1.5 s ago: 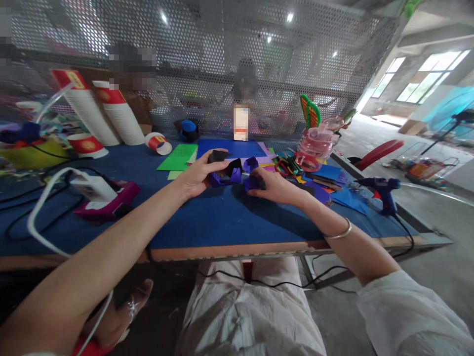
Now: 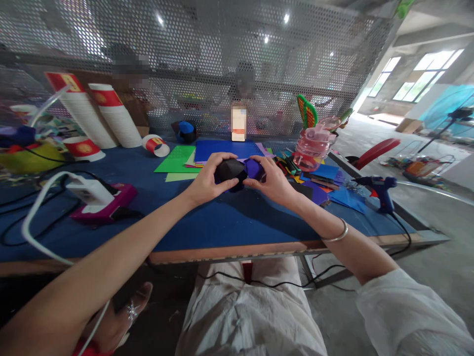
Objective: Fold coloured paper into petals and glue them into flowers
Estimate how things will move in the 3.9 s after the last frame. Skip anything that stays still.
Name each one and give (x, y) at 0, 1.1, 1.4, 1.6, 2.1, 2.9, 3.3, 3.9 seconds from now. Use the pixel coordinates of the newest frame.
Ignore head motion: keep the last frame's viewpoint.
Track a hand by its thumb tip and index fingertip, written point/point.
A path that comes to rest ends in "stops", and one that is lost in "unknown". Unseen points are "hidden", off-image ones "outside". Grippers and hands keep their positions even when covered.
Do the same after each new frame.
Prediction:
left hand: (239, 181)/(237, 160) (234, 185)/(241, 163) (227, 186)/(238, 166) (229, 188)/(239, 167) (231, 190)/(241, 168) (236, 182)/(236, 157) (238, 170)/(241, 152) (234, 180)/(236, 157)
right hand: (242, 181)/(247, 158) (240, 183)/(242, 158) (238, 186)/(243, 160) (238, 186)/(242, 161) (238, 186)/(240, 163) (247, 173)/(244, 160) (250, 169)/(246, 158) (246, 173)/(242, 161)

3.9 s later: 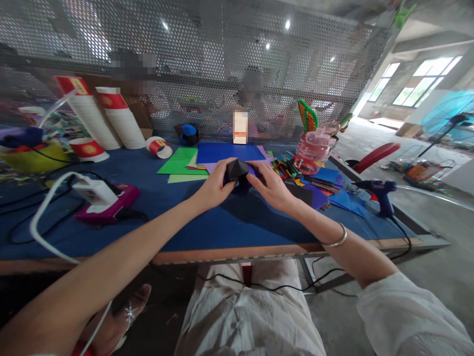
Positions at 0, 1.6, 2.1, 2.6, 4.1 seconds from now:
left hand: (235, 182)/(238, 160) (232, 178)/(230, 144) (232, 188)/(246, 166) (235, 178)/(241, 164) (243, 179)/(243, 172)

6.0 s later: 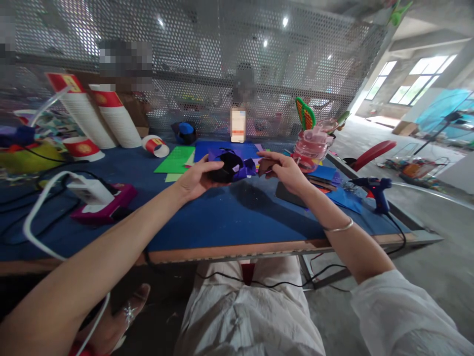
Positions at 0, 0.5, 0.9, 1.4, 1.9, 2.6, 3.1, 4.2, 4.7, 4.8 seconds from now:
purple and black folded paper flower: (226, 166) (230, 172) (230, 171) (225, 165) (222, 160) (229, 165) (239, 171) (233, 177) stops
brown folded paper petal: (266, 165) (250, 169) (249, 168) (252, 170) (254, 171) (247, 227) hidden hidden (247, 269) (248, 269)
left hand: (224, 163)/(225, 156) (231, 180)/(231, 152) (234, 177)/(233, 156) (233, 175)/(226, 149) (231, 173)/(220, 148) (238, 179)/(226, 152) (243, 190)/(235, 158) (236, 177)/(233, 162) stops
right hand: (270, 171)/(256, 156) (251, 173)/(251, 156) (247, 176)/(246, 160) (245, 177)/(249, 158) (255, 180)/(249, 157) (245, 168)/(245, 182) (246, 165)/(249, 173) (260, 285)/(250, 286) (251, 282)/(243, 262) (251, 279)/(243, 261)

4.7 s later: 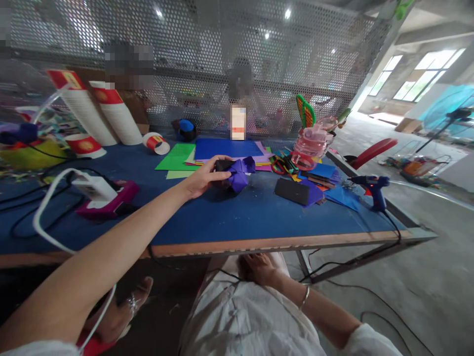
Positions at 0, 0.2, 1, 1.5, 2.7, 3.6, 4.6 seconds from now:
purple and black folded paper flower: (234, 175) (235, 174) (237, 175) (247, 177) (229, 166) (228, 167) (220, 156)
brown folded paper petal: (247, 264) (248, 264) (246, 173) (241, 177) (220, 160) (221, 162) (204, 151)
brown folded paper petal: hidden hidden (251, 154) hidden (247, 162) (244, 165) (249, 181)
left hand: (233, 175)/(233, 162) (232, 177)/(233, 163) (235, 177)/(234, 165) (239, 180)/(235, 170) (228, 173)/(223, 144) (227, 176)/(226, 147) (217, 160)/(216, 148)
right hand: (250, 276)/(242, 257) (250, 273)/(242, 256) (239, 162)/(246, 148) (256, 155)/(255, 160) (244, 176)/(242, 147) (242, 178)/(238, 150) (244, 186)/(247, 169)

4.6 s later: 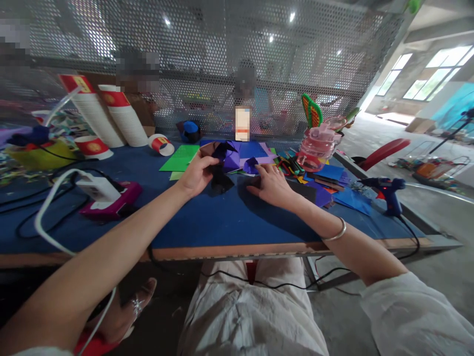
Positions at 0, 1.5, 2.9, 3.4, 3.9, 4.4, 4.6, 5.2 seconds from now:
purple and black folded paper flower: (224, 156) (210, 145) (263, 202) (263, 202) (234, 160) (228, 163) (229, 166) (235, 169)
brown folded paper petal: (208, 151) (189, 140) (248, 188) (248, 187) (212, 150) (213, 154) (217, 157) (226, 166)
black folded paper petal: (221, 183) (227, 206) hidden hidden (235, 206) (236, 205) (237, 200) (251, 165)
blue and lilac paper sheets: (244, 149) (244, 149) hidden hidden (235, 146) stops
left hand: (221, 160)/(220, 148) (204, 146)/(200, 142) (254, 207)/(264, 180) (255, 206)/(265, 179) (225, 163)/(230, 150) (225, 166)/(219, 146) (226, 170)/(221, 148) (236, 178)/(235, 151)
right hand: (249, 187)/(252, 169) (224, 216)/(225, 194) unknown

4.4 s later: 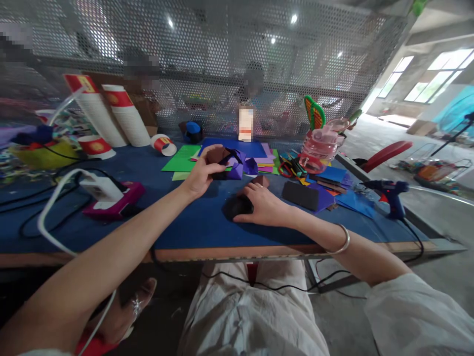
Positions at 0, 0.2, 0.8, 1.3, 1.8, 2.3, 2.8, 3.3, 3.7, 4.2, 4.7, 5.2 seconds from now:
purple and black folded paper flower: (230, 164) (232, 167) (237, 171) (238, 169) (238, 168) (239, 169) (239, 170) (240, 172) stops
brown folded paper petal: (216, 155) (219, 158) (229, 167) (229, 166) (229, 167) (230, 168) (230, 169) (231, 169) (230, 170) (230, 169) (233, 171) (234, 173)
black folded paper petal: (238, 207) (239, 202) (255, 167) (256, 168) (256, 170) (255, 169) (256, 169) (254, 171) (255, 171) (254, 171) stops
left hand: (228, 168)/(222, 147) (229, 171)/(224, 149) (238, 180)/(237, 152) (239, 180)/(234, 152) (233, 177)/(233, 150) (236, 177)/(236, 154) (235, 177)/(235, 154) (236, 178)/(235, 155) (235, 178)/(236, 156) (234, 177)/(234, 155) (234, 181)/(238, 157) (237, 183)/(240, 160)
right hand: (233, 219)/(237, 198) (236, 213)/(233, 191) (249, 172)/(254, 159) (249, 171)/(258, 166) (249, 173)/(257, 158) (250, 170)/(252, 156) (250, 170)/(252, 155) (249, 173)/(251, 159) (249, 173)/(249, 158) (248, 172)/(249, 158) (247, 174)/(248, 158) (246, 177)/(248, 158)

